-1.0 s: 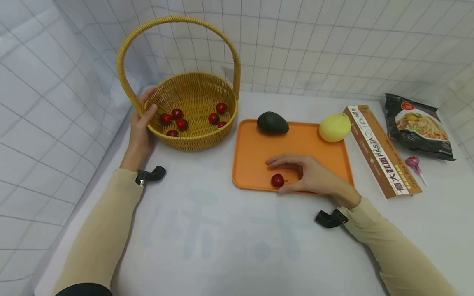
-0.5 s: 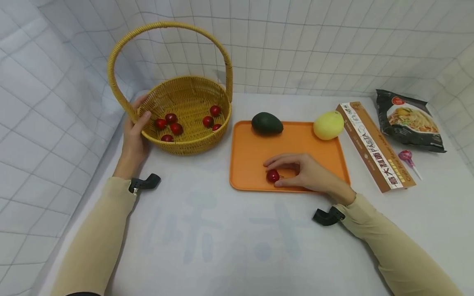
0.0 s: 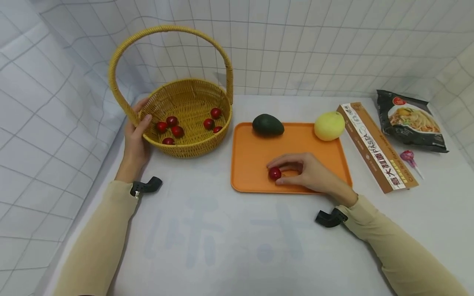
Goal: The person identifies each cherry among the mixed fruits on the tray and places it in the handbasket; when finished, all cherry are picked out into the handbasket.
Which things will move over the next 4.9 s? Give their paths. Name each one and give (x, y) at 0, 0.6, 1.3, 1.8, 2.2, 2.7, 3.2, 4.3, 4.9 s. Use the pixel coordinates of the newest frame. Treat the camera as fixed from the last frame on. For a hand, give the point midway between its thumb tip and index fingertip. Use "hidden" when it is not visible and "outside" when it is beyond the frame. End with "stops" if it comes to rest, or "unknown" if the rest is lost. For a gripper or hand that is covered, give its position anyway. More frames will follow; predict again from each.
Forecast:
dark red cherry: (275, 173) (274, 172) (274, 172) (275, 171) (268, 160) (231, 117) (209, 104) (205, 106) (205, 106)
right hand: (266, 176) (266, 174) (266, 175) (266, 174) (260, 161) (221, 120) (201, 105) (273, 136) (327, 144)

